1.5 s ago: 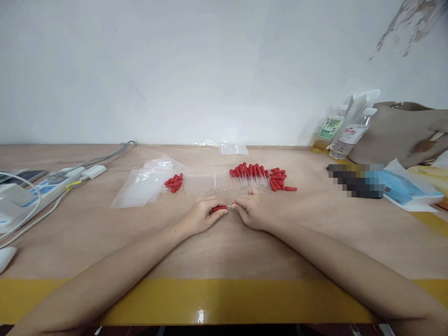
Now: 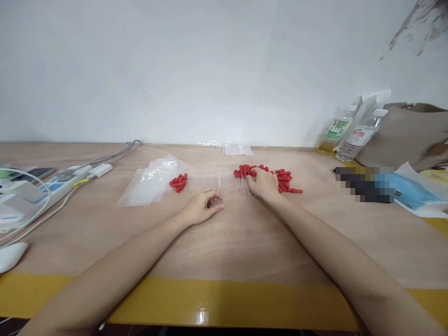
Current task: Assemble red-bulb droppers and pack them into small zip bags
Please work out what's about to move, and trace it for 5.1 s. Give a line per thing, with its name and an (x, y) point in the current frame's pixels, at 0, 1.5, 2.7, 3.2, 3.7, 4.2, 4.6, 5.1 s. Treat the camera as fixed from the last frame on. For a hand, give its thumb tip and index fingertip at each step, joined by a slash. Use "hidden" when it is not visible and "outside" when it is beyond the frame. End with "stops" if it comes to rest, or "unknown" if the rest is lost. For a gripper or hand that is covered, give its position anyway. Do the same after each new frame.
red rubber bulb: hidden (208, 188) (221, 200) (223, 206) (225, 210) (255, 168) hidden hidden
clear glass dropper tube: hidden (236, 206) (235, 201) (236, 205) (234, 209) (262, 183) hidden hidden
left hand: (224, 206)/(222, 200) (208, 184)/(209, 182) (225, 202)/(226, 202) (229, 208)/(230, 208) (231, 212)/(234, 209) (224, 204)/(223, 193) (224, 204)/(223, 199) (224, 203)/(223, 200)
right hand: (250, 175)/(250, 172) (248, 210)/(250, 214) (240, 203)/(238, 206) (241, 204)/(240, 208) (237, 206)/(237, 213) (262, 177)/(260, 179) (256, 176)/(258, 176) (234, 178)/(237, 179)

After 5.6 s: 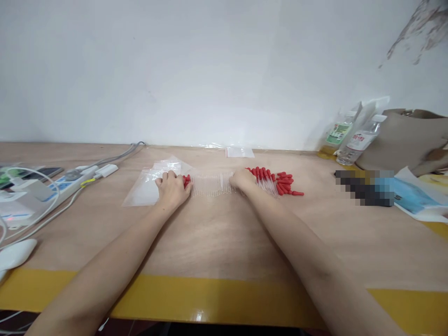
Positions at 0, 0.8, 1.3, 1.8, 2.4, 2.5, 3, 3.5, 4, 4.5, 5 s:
red rubber bulb: hidden (220, 189) (229, 200) (228, 200) (227, 209) (227, 210) (227, 201) (236, 173) (233, 174) stops
clear glass dropper tube: hidden (242, 196) (243, 199) (240, 205) (240, 208) (239, 210) (238, 203) (238, 183) hidden hidden hidden
left hand: (190, 182)/(183, 185) (220, 191)/(218, 182) (233, 205)/(225, 202) (234, 204)/(231, 203) (234, 212)/(235, 211) (234, 212)/(235, 212) (227, 204)/(228, 194) (192, 189)/(185, 187) (187, 184)/(182, 185) (184, 185)/(179, 185) (186, 182)/(184, 186)
right hand: (234, 180)/(234, 178) (249, 204)/(242, 200) (246, 205)/(242, 202) (243, 210)/(242, 209) (245, 207)/(241, 209) (243, 209)/(242, 212) (241, 202)/(238, 207) (240, 178)/(238, 180) (234, 181)/(235, 180) (230, 179)/(231, 180) (222, 183)/(223, 183)

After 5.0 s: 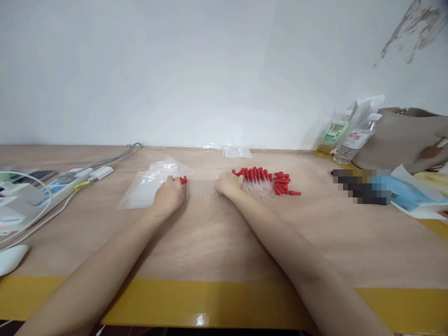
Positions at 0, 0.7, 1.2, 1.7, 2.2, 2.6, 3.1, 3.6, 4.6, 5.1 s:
red rubber bulb: hidden (221, 203) (221, 200) (225, 208) (224, 211) (225, 212) (235, 173) (234, 174) hidden hidden
clear glass dropper tube: hidden (239, 197) (236, 202) (239, 208) (237, 210) (236, 212) (243, 185) hidden hidden hidden
red rubber bulb: hidden hidden hidden hidden hidden hidden hidden (176, 184) (182, 175) (222, 200)
clear glass dropper tube: hidden hidden hidden hidden hidden hidden hidden hidden (230, 168) (242, 197)
left hand: (183, 184)/(180, 187) (227, 205)/(222, 205) (226, 203)/(225, 203) (230, 210)/(232, 210) (231, 212)/(231, 212) (230, 214)/(231, 213) (192, 182)/(190, 178) (186, 184)/(180, 180) (182, 179)/(183, 175) (226, 204)/(226, 201)
right hand: (220, 184)/(220, 184) (253, 203)/(242, 198) (245, 208)/(237, 203) (245, 209)/(240, 208) (240, 210)/(241, 215) (239, 210)/(239, 220) (241, 179)/(245, 187) (233, 178)/(235, 181) (234, 177)/(235, 179) (252, 200)/(248, 200)

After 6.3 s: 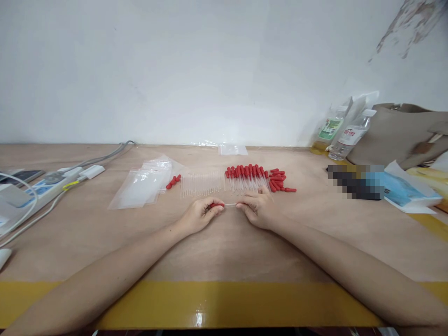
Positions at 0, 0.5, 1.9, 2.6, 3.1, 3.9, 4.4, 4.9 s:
red rubber bulb: (218, 205) (217, 209) (238, 169) hidden hidden hidden hidden hidden
red rubber bulb: hidden hidden hidden (170, 184) (171, 180) (219, 195) (217, 198) (219, 208)
clear glass dropper tube: hidden hidden hidden hidden (227, 172) (235, 195) (232, 200) (233, 207)
left hand: (222, 207)/(225, 207) (225, 212)/(226, 209) (217, 208)/(218, 205) (179, 181)/(174, 179) (173, 179)/(170, 181) (217, 199)/(218, 193) (224, 201)/(224, 200) (225, 210)/(227, 210)
right hand: (239, 204)/(238, 207) (237, 207)/(239, 216) (236, 172)/(238, 173) (227, 182)/(226, 181) (232, 180)/(233, 180) (241, 198)/(239, 200) (236, 204)/(236, 208) (239, 207)/(238, 210)

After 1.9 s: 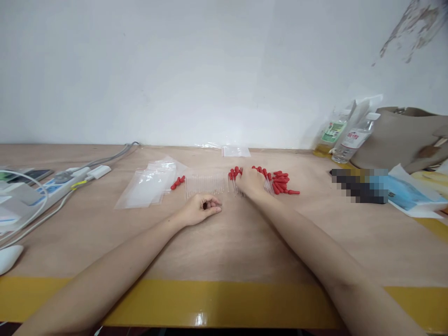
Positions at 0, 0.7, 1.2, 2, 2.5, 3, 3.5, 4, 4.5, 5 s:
red rubber bulb: hidden (174, 184) (176, 180) (223, 196) (221, 199) (223, 209) (223, 211) (229, 172) stops
clear glass dropper tube: hidden hidden (231, 174) (239, 196) (235, 201) (237, 208) (235, 211) (236, 186) hidden hidden
left hand: (221, 209)/(221, 206) (184, 182)/(178, 179) (177, 180)/(174, 181) (221, 199)/(222, 195) (228, 202)/(227, 201) (229, 211)/(230, 211) (229, 213)/(231, 212) (199, 184)/(197, 179) (183, 182)/(179, 181) (176, 183)/(176, 179)
right hand: (239, 174)/(241, 175) (230, 183)/(229, 183) (235, 181)/(236, 181) (244, 199)/(242, 201) (239, 205)/(239, 209) (242, 208)/(241, 212) (237, 210)/(241, 216) (237, 186)/(239, 194) (227, 178)/(232, 185) (224, 183)/(225, 183)

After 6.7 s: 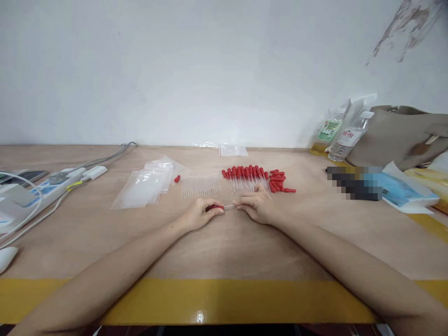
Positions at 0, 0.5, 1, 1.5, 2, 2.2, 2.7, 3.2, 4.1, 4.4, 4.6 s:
red rubber bulb: (216, 207) (216, 208) (217, 201) (227, 170) hidden hidden hidden hidden hidden hidden hidden
red rubber bulb: (177, 179) (177, 179) (177, 179) (176, 179) (175, 180) (173, 180) (191, 186) (216, 194) (219, 202) (219, 207) (219, 207)
clear glass dropper tube: hidden hidden hidden hidden hidden hidden (228, 178) (233, 195) (232, 203) stops
left hand: (224, 210)/(225, 210) (224, 211)/(224, 209) (218, 203)/(219, 193) (181, 183)/(180, 178) (179, 180)/(179, 178) (177, 181)/(178, 179) (189, 180)/(196, 179) (219, 196)/(222, 193) (224, 205)/(225, 205) (225, 209)/(226, 208) (226, 210)/(226, 208)
right hand: (238, 205)/(235, 207) (234, 206)/(233, 211) (232, 204)/(234, 210) (229, 176)/(232, 181) (223, 175)/(229, 180) (222, 181)/(224, 183) (227, 181)/(228, 181) (244, 198)/(238, 197) (240, 205)/(236, 206) (239, 206)/(236, 208) (237, 206)/(238, 211)

